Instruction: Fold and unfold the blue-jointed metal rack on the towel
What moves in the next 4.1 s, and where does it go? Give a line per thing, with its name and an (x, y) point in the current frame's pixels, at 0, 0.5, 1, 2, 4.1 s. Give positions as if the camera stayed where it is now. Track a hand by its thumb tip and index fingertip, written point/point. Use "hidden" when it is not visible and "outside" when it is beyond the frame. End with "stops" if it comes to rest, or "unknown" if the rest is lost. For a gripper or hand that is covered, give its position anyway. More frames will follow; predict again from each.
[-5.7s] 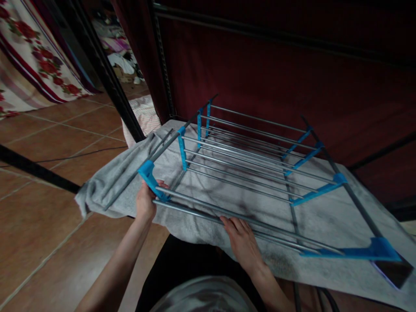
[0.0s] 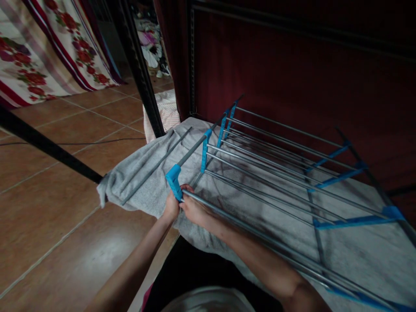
metal rack with blue joints: hidden (260, 189) (261, 191) (259, 187) (260, 173)
right hand: (180, 206)/(177, 197) (183, 210)/(184, 196) (220, 239)/(213, 223) (220, 229)/(217, 222) unknown

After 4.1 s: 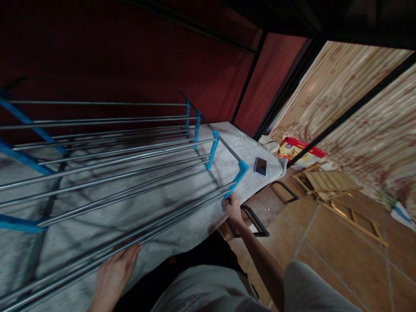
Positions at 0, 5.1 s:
left hand: (136, 252)/(140, 243) (161, 199)/(171, 190)

